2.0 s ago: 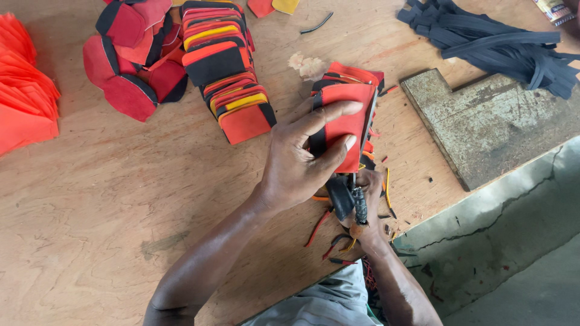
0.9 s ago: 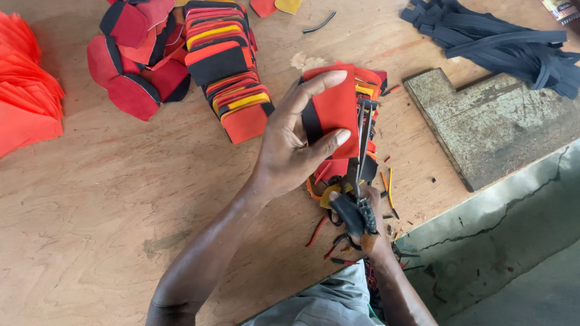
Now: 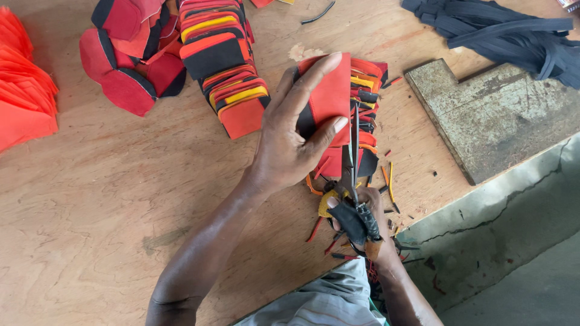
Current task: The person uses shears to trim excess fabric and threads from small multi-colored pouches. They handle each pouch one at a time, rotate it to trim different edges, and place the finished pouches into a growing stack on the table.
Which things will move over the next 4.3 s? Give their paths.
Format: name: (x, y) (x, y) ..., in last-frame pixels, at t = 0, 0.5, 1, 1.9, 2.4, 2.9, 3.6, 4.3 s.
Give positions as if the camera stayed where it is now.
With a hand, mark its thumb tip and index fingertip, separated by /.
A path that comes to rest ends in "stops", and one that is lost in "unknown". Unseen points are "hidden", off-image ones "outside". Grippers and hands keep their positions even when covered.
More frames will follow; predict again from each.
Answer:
large metal shears with wrapped handles: (351, 179) (365, 174) (373, 169) (385, 173) (403, 182) (366, 171) (345, 159) (345, 159)
orange-red pouch with black strip: (327, 100) (302, 103) (250, 113) (239, 119) stops
red pouch with dark gray end: (334, 163) (334, 163) (334, 163) (348, 164) (344, 138) (318, 103) (305, 101) (305, 101)
left hand: (344, 118)/(329, 64) (304, 106)/(298, 52) (264, 123)/(267, 90) (323, 175)/(335, 152) (329, 142)/(329, 139) (336, 125)/(320, 113) (329, 112)/(324, 95) (328, 112)/(325, 95)
right hand: (327, 201)/(342, 210) (342, 193)/(344, 197) (351, 187)/(353, 190) (361, 187)/(366, 193) (370, 194)/(377, 187) (343, 190)/(340, 179) (319, 174)/(330, 186) (325, 181)/(347, 173)

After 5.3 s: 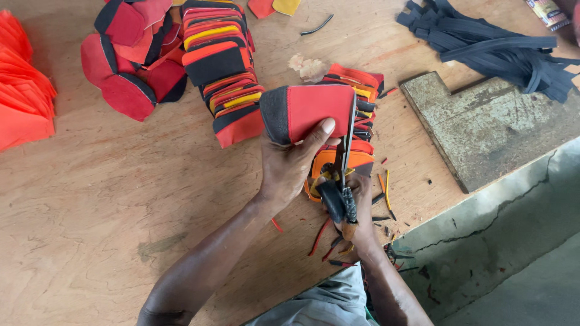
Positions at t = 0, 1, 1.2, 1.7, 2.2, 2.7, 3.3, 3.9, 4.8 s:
large metal shears with wrapped handles: (342, 167) (349, 168) (342, 170) (352, 160) (352, 162) (354, 164) (355, 165) (350, 178) (345, 175)
red pouch with dark gray end: (308, 113) (315, 117) (311, 120) (321, 127) (321, 121) (320, 115) (325, 118) (319, 122) (319, 130)
left hand: (328, 123)/(326, 110) (336, 131)/(331, 125) (328, 126)/(329, 120) (339, 133)/(337, 127) (337, 129)/(334, 117) (333, 126)/(333, 121) (336, 133)/(331, 124) (330, 134)/(327, 92) (329, 128)/(328, 111)
right hand: (324, 187)/(345, 176) (333, 180)/(346, 177) (318, 182)/(321, 187) (322, 167)/(323, 160) (329, 168)/(328, 174) (330, 176)/(334, 190) (329, 179)/(333, 190) (329, 195)/(335, 198) (322, 187)/(323, 184)

